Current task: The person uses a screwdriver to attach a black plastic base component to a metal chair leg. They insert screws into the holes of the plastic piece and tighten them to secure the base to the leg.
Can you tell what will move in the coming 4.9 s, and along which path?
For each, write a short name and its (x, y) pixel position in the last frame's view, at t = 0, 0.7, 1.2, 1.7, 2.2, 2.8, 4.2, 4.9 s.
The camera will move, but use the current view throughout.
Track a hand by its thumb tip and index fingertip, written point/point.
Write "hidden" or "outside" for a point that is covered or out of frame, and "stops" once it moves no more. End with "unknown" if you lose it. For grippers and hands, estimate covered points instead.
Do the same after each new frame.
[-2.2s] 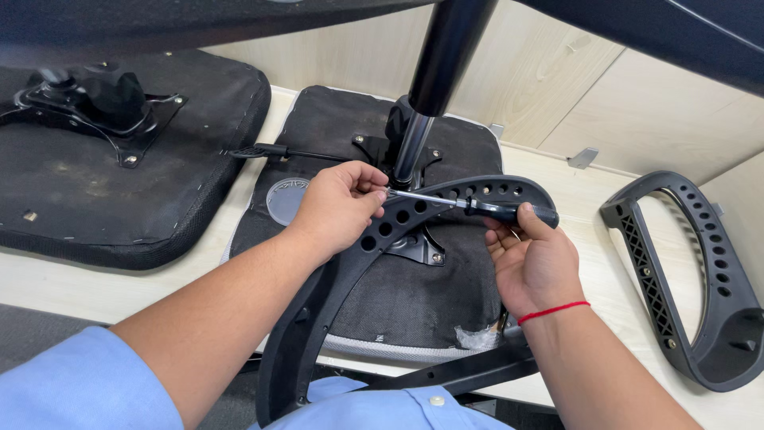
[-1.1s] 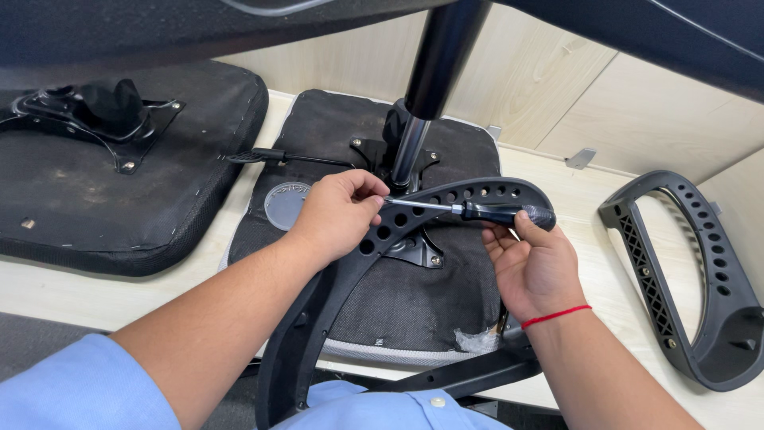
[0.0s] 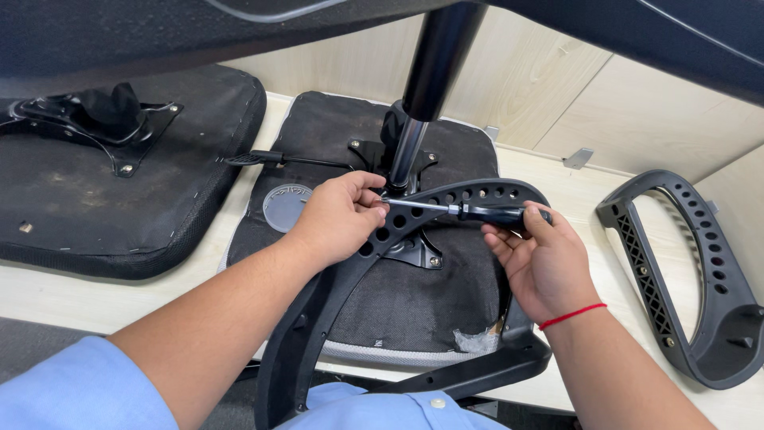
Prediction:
black-handled screwdriver: (475, 211) (519, 238) (491, 252) (461, 262) (448, 262) (440, 265) (396, 248) (417, 240)
small metal screw: (383, 199) (416, 218) hidden hidden hidden hidden hidden hidden
left hand: (382, 213)/(384, 184) (366, 244)/(369, 231) (372, 233)/(374, 243) (374, 231)/(376, 240) (373, 231)/(375, 240) (372, 232)/(374, 240) (373, 226)/(377, 236) (368, 224)/(374, 235)
right hand: (534, 205)/(514, 203) (593, 243)/(580, 230) (532, 260)/(550, 230) (479, 278)/(497, 239) (467, 279)/(482, 240) (454, 283)/(469, 247) (414, 263)/(393, 230) (432, 250)/(427, 234)

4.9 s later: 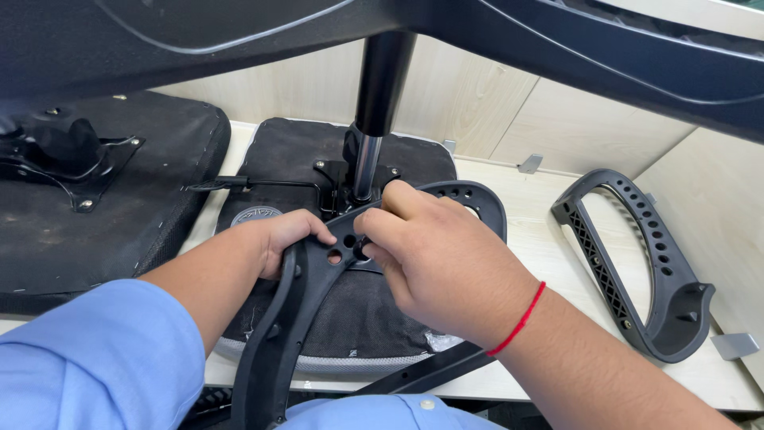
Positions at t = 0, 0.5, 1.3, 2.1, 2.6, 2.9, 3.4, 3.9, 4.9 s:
black-handled screwdriver: (362, 248) (372, 236) hidden hidden (347, 255) (346, 254) (344, 254) hidden hidden
right hand: (374, 256)/(372, 243) (365, 259)/(381, 236) (352, 271)/(342, 246) (336, 259)/(361, 255) (349, 267)/(368, 264) (332, 267)/(345, 256) (356, 264)/(341, 245) (373, 272)/(353, 253) (348, 271)/(338, 255)

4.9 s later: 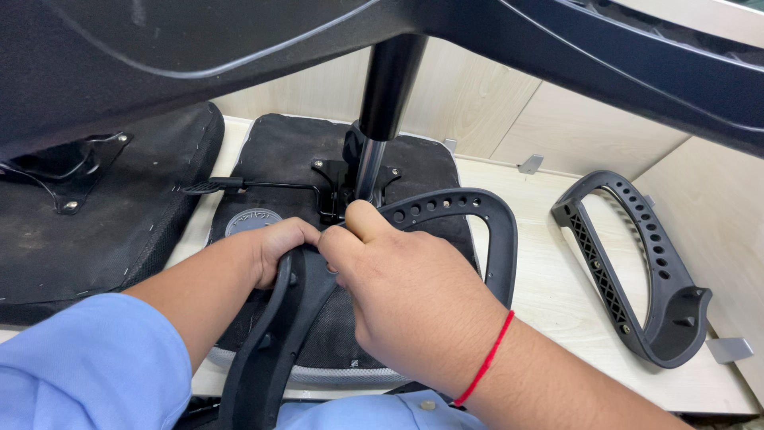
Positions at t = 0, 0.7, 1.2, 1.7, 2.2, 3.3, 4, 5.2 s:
black-handled screwdriver: hidden (376, 257) (357, 265) (360, 268) (357, 275) (387, 260) (370, 256) (388, 297)
left hand: (328, 246)/(338, 255) (313, 251)/(338, 265) (311, 248)/(338, 259) (311, 246)/(340, 260) (313, 245)/(340, 261) (313, 244)/(341, 256) (310, 245)/(337, 261) (246, 220)/(245, 216)
right hand: (355, 282)/(344, 265) (378, 270)/(404, 259) (372, 276)/(383, 275) (382, 283)/(370, 263) (391, 307)/(361, 274) (395, 263)/(419, 263) (396, 325)/(367, 286) (424, 274)/(420, 282)

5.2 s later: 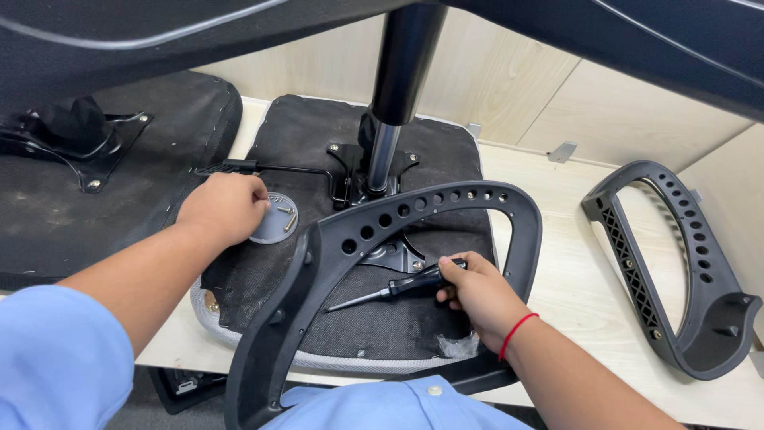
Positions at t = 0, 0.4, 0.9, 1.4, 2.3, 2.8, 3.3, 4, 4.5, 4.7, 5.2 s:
black-handled screwdriver: (403, 285) (402, 289) (401, 290) (402, 293) (425, 279) (474, 210) (472, 212) (453, 204) (453, 215) (457, 219) (467, 229)
small metal screw: hidden hidden hidden hidden hidden (378, 174) (376, 182) (360, 170) (366, 177) (368, 172) (383, 183)
left hand: (263, 203)/(263, 199) (268, 205)/(274, 200) (271, 206)/(275, 204) (263, 208)/(271, 205) (330, 191)/(335, 187) (362, 173)/(371, 166) (367, 178)/(375, 173) (353, 166)/(361, 162) (358, 175)/(367, 173) (358, 176)/(365, 168) (294, 343)/(285, 312)
right hand: (442, 263)/(438, 271) (438, 260)/(437, 277) (439, 261)/(436, 280) (440, 262)/(437, 280) (470, 250)/(466, 264) (545, 213)/(511, 218) (544, 210)/(515, 213) (518, 225)/(523, 211) (510, 233)/(502, 216) (511, 238)/(503, 223) (522, 251)/(513, 238)

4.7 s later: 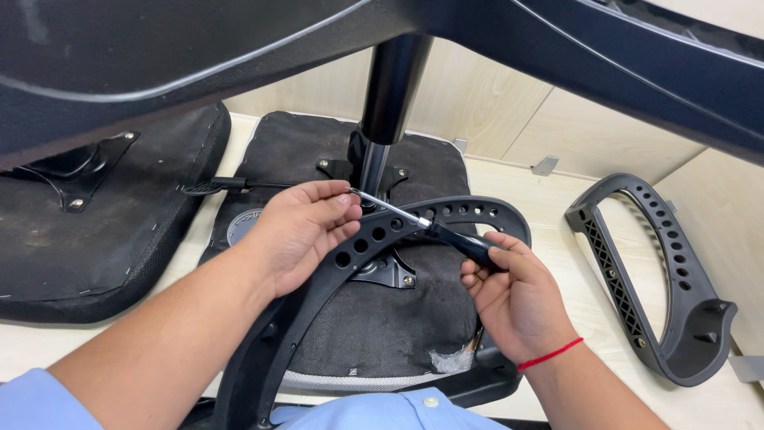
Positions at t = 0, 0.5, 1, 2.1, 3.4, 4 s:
black-handled screwdriver: (442, 233) (452, 242) (460, 244) (423, 278) (379, 286) (343, 265)
black perforated plastic armrest frame: (331, 274) (331, 271) (353, 252) (373, 260) (365, 256) (334, 262)
small metal screw: (353, 190) (368, 200) (372, 201) hidden hidden hidden
left hand: (344, 195)/(350, 186) (283, 366)/(273, 334) (294, 299)/(308, 294) (338, 265)/(345, 285) stops
right hand: (495, 251)/(486, 236) (506, 262)/(496, 250) (515, 265)/(505, 249) (450, 287)/(467, 251) (385, 303)/(388, 256) (340, 280)/(328, 225)

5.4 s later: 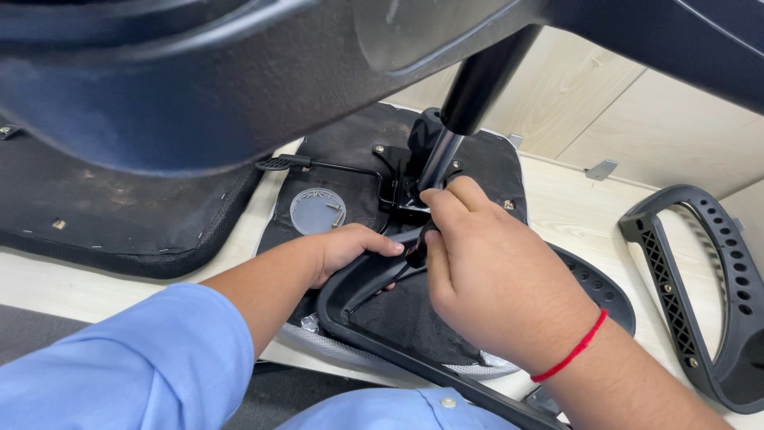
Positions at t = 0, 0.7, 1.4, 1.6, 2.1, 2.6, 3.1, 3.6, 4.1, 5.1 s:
black-handled screwdriver: (418, 248) (415, 256) (411, 263) hidden hidden hidden hidden hidden hidden (412, 271)
black perforated plastic armrest frame: (392, 258) (381, 261) (385, 262) (381, 264) (382, 262) (380, 262) (373, 263) (380, 263) stops
right hand: (429, 236)/(425, 205) (412, 257)/(425, 244) (418, 265)/(405, 220) (407, 261)/(413, 228) (415, 265)/(424, 246) (409, 267)/(416, 246) (404, 270)/(416, 247) (406, 261)/(408, 238) (411, 265)/(415, 239) (429, 282)/(412, 268)

